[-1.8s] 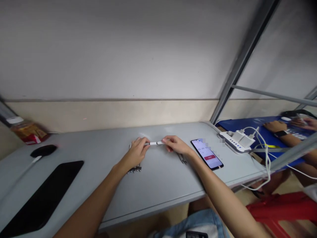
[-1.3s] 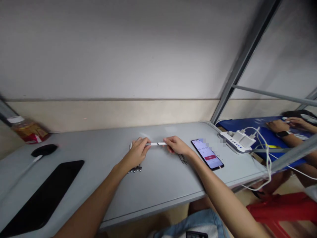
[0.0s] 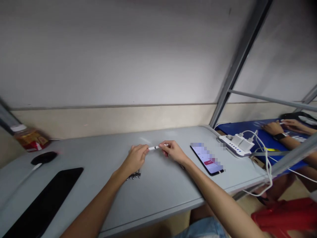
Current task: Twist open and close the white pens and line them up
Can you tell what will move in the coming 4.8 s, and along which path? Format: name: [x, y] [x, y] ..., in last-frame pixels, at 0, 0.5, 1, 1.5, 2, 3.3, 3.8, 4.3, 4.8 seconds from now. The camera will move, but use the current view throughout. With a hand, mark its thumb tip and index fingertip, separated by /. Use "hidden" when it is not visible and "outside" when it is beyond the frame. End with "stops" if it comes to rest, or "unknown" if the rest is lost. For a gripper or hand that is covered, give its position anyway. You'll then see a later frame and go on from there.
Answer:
white pen with grey grip: [155, 147] [175, 144] [172, 145] [167, 149] [171, 155] [173, 157] stops
white pen with grey grip: [139, 173] [139, 173] [139, 173] [139, 173] [139, 173] [144, 161] [144, 160] stops
left hand: [147, 150]/[149, 154] [145, 147]/[145, 150] [145, 149]/[145, 151] [144, 149]/[145, 150] [143, 152]/[144, 150] [147, 155]/[141, 158] [149, 156]/[141, 161] [149, 157]/[144, 162] [150, 156]/[145, 161]
right hand: [159, 146]/[159, 151] [175, 131]/[173, 129] [173, 132]/[172, 131] [168, 137]/[166, 138] [168, 146]/[168, 145] [173, 146]/[173, 145] [176, 144]/[174, 145] stops

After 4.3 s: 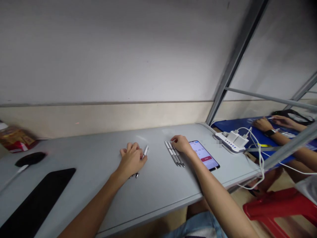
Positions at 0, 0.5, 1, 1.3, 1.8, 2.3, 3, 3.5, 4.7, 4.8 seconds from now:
white pen with grey grip: [143, 159] [144, 158] [154, 149] [152, 146] stops
left hand: [146, 156]/[141, 161] [147, 155]/[142, 160] [154, 152]/[152, 155] [148, 149]/[149, 149] [143, 149]/[144, 155] [144, 149]/[144, 153] [147, 150]/[147, 152] stops
right hand: [173, 143]/[171, 142] [173, 143]/[171, 142] [158, 149]/[155, 141] [159, 143]/[162, 150] [159, 144]/[160, 150] [159, 145]/[158, 143] [159, 145]/[159, 148] [163, 146]/[159, 146] [158, 148]/[156, 146] [159, 146]/[158, 151]

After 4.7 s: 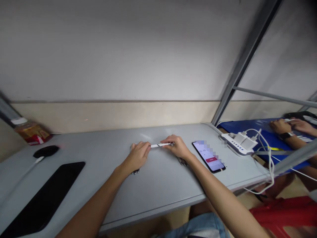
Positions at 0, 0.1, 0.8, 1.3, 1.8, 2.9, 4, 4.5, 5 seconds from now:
white pen with grey grip: [157, 145] [157, 145] [157, 145] [157, 146] [155, 145] [176, 139] [172, 153] stops
left hand: [150, 148]/[151, 151] [151, 147]/[152, 150] [151, 147]/[152, 150] [151, 147]/[152, 150] [142, 148]/[147, 151] [140, 147]/[140, 144] [146, 149]/[146, 146] [147, 149]/[146, 148] [147, 149]/[146, 149]
right hand: [162, 146]/[160, 144] [163, 144]/[163, 149] [165, 143]/[166, 148] [165, 142]/[166, 150] [162, 146]/[163, 152] [175, 130]/[173, 125] [167, 143]/[166, 140] [169, 148]/[167, 143] [172, 142]/[170, 141]

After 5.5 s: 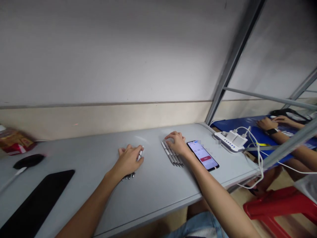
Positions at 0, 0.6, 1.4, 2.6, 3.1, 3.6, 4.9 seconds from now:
white pen with grey grip: [139, 157] [149, 149] [150, 147] [152, 147] [152, 149] [154, 143] [151, 148]
left hand: [141, 157]/[143, 153] [148, 152]/[149, 152] [138, 150]/[141, 155] [145, 150]/[146, 151] [144, 150]/[144, 155] [142, 148]/[146, 147] [145, 150]/[147, 152]
right hand: [167, 142]/[165, 140] [156, 149]/[155, 149] [156, 145]/[159, 153] [157, 149]/[154, 143] [159, 150]/[155, 148] [164, 142]/[161, 140] [156, 146]/[156, 147]

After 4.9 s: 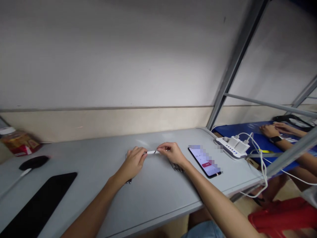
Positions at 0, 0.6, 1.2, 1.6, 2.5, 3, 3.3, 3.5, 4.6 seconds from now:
white pen with grey grip: [153, 152] [154, 150] [155, 149] [155, 150] [176, 147] [176, 148] [176, 148] [175, 149] [167, 160]
left hand: [147, 154]/[149, 156] [146, 152]/[144, 147] [144, 148]/[146, 153] [144, 149]/[142, 157] [141, 149]/[140, 152] [136, 152]/[135, 152] [135, 152]/[133, 148] [134, 152]/[132, 148] [138, 155]/[136, 153]
right hand: [158, 150]/[157, 151] [161, 146]/[161, 150] [160, 146]/[160, 149] [160, 147]/[159, 148] [174, 134]/[171, 134] [174, 134]/[173, 132] [173, 135]/[172, 133] [173, 135]/[171, 133] [162, 151]/[162, 141]

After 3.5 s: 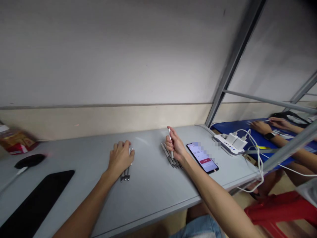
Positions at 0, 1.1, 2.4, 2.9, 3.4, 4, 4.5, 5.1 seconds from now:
white pen with grey grip: [171, 145] [164, 157] [164, 160] stops
white pen with grey grip: [129, 167] [129, 167] [143, 153] [150, 147] [152, 146] [149, 147] stops
left hand: [132, 149]/[130, 146] [136, 152]/[134, 150] [144, 154]/[145, 154] [149, 152]/[150, 150] [145, 150]/[147, 150] [140, 151]/[142, 155] [143, 150]/[144, 154] [145, 151]/[146, 153]
right hand: [171, 132]/[169, 130] [160, 148]/[160, 138] [166, 136]/[164, 135] [159, 144]/[162, 151] [159, 141]/[164, 152] [157, 146]/[156, 147] [158, 149]/[157, 144] [160, 148]/[158, 148]

